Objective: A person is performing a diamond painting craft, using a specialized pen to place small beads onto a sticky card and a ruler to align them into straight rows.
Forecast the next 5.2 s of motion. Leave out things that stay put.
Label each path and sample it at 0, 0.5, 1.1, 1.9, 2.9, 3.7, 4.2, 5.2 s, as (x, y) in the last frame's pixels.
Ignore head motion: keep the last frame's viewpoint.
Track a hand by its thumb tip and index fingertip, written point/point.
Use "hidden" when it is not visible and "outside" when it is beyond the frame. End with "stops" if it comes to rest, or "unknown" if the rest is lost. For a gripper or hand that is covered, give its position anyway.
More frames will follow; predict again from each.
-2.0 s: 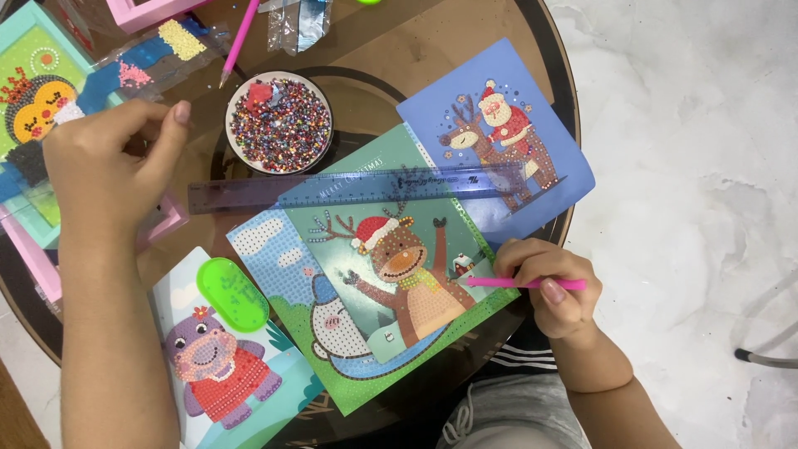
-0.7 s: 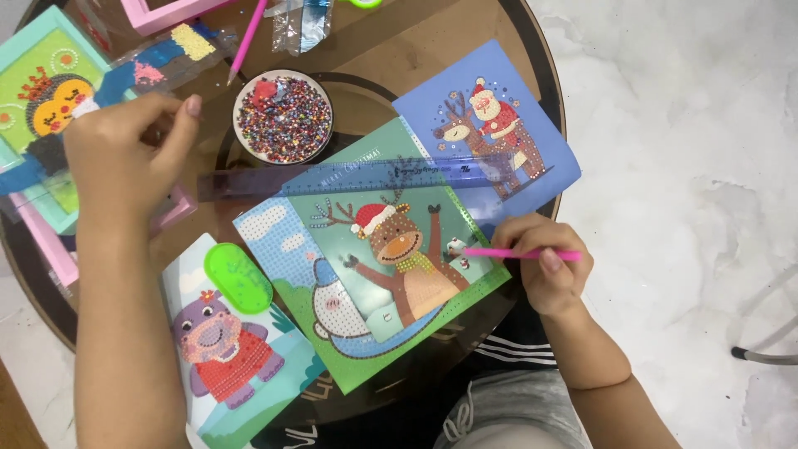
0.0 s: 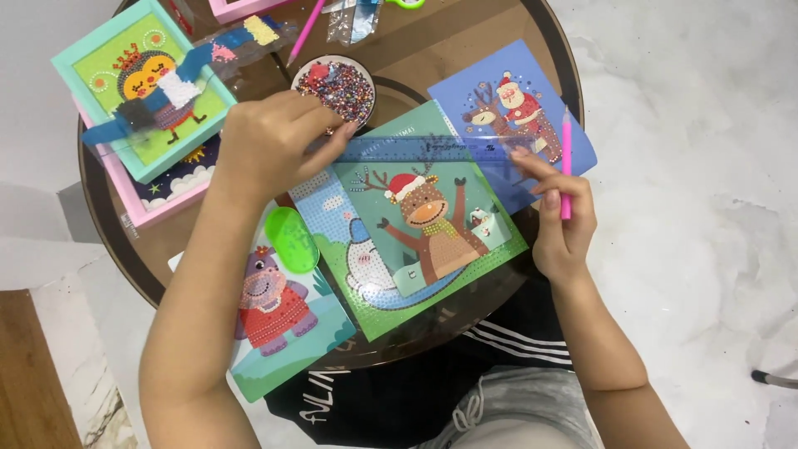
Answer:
pink diamond painting pen: (566, 162) (557, 164) (556, 174) (543, 196) (528, 217) (520, 219) (520, 221) (525, 216)
left hand: (349, 121)/(332, 130) (291, 82)/(285, 99) (215, 39)/(230, 67) outside (444, 304)/(427, 282) stops
right hand: (553, 191)/(531, 193) (542, 192)/(529, 192) (557, 201)/(535, 189) (542, 207)/(535, 193) (524, 221)/(511, 219) (513, 220)/(502, 219) (514, 221)/(504, 222) (521, 217)/(509, 218)

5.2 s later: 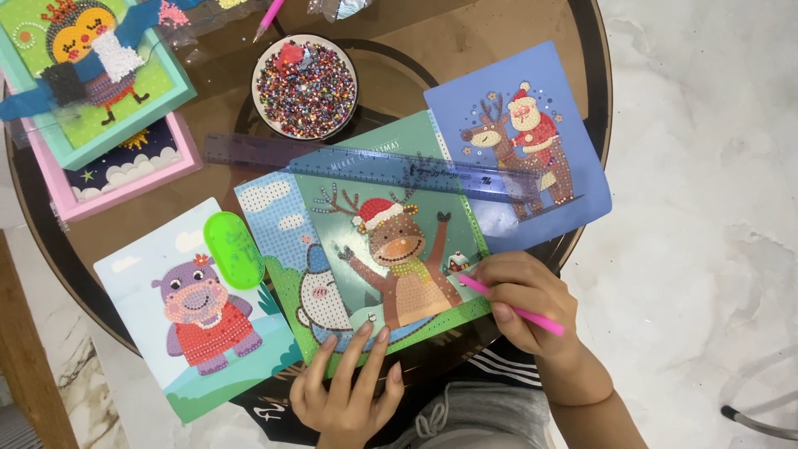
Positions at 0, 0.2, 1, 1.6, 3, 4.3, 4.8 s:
pink diamond painting pen: (506, 302) (505, 303) (567, 334) (543, 334) (536, 330) (546, 352) (530, 356)
left hand: (395, 364)/(386, 334) (395, 365)/(386, 335) (397, 373)/(388, 350) (400, 371)/(389, 347) (357, 418)/(359, 393) (350, 393)/(349, 393) (352, 397)/(350, 392)
right hand: (500, 305)/(487, 297) (499, 303)/(486, 296) (570, 335)/(550, 327) (539, 338)/(529, 332) (529, 329)/(517, 323) (546, 366)/(539, 345) (530, 370)/(519, 348)

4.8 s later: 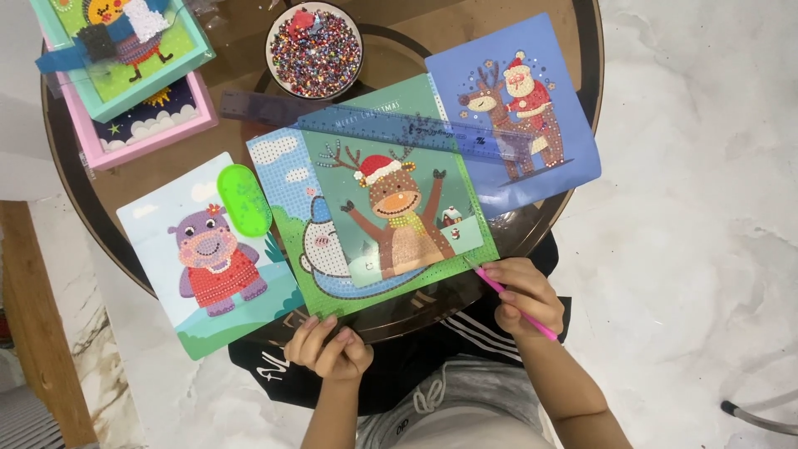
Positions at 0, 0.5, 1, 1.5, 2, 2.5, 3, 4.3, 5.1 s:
pink diamond painting pen: (512, 299) (505, 294) (503, 293) (497, 282) (491, 280) (490, 279) (494, 285) (503, 292) (498, 285)
left hand: (346, 338)/(344, 335) (344, 335)/(344, 332) (345, 331)/(348, 332) (347, 331)/(350, 331) (345, 333)/(350, 331) (344, 332)/(349, 331) (348, 342)/(363, 315) (346, 333)/(354, 306) (349, 339)/(361, 303)
right hand: (511, 311)/(503, 294) (505, 311)/(500, 289) (503, 321)/(495, 293) (491, 306)/(488, 283) (484, 305)/(478, 280) (483, 306)/(477, 279) (492, 321)/(479, 282) (508, 333)/(488, 289) (514, 320)/(493, 286)

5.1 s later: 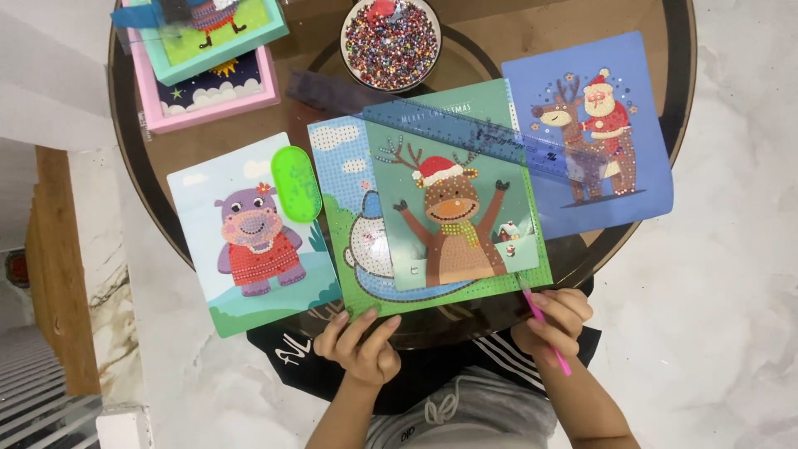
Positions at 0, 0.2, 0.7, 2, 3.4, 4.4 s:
pink diamond painting pen: (544, 324) (544, 325) (548, 326) (561, 331) (547, 307) (640, 351)
left hand: (382, 358)/(396, 320) (384, 358)/(397, 319) (386, 347)/(395, 320) (385, 352)/(396, 320) (375, 344)/(399, 347) (376, 273)/(349, 234)
right hand: (558, 366)/(538, 325) (558, 367)/(540, 325) (563, 369)/(545, 327) (586, 373)/(558, 331) (530, 343)/(524, 314) (641, 414)/(625, 359)

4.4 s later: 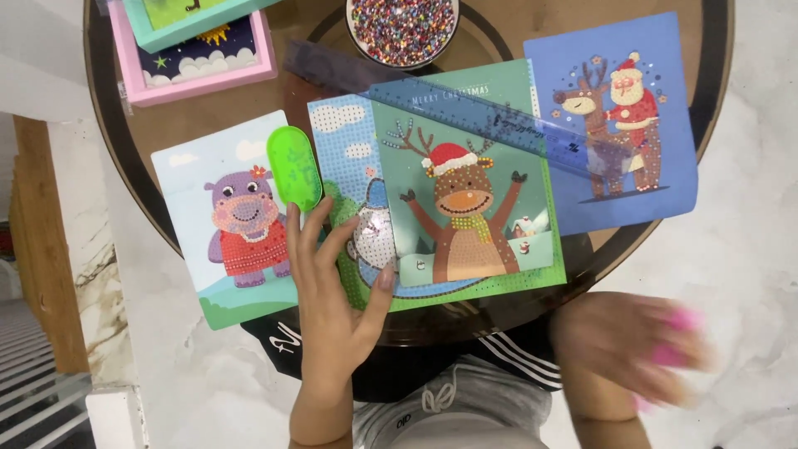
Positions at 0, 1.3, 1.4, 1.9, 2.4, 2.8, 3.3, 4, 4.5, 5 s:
pink diamond painting pen: (663, 355) outside outside outside outside outside outside stops
left hand: (385, 267)/(356, 224) (392, 265)/(365, 220) (396, 266)/(368, 221) (401, 267)/(375, 223) (416, 277)/(379, 224) stops
right hand: (661, 421)/(647, 364) outside outside outside outside outside outside outside outside outside

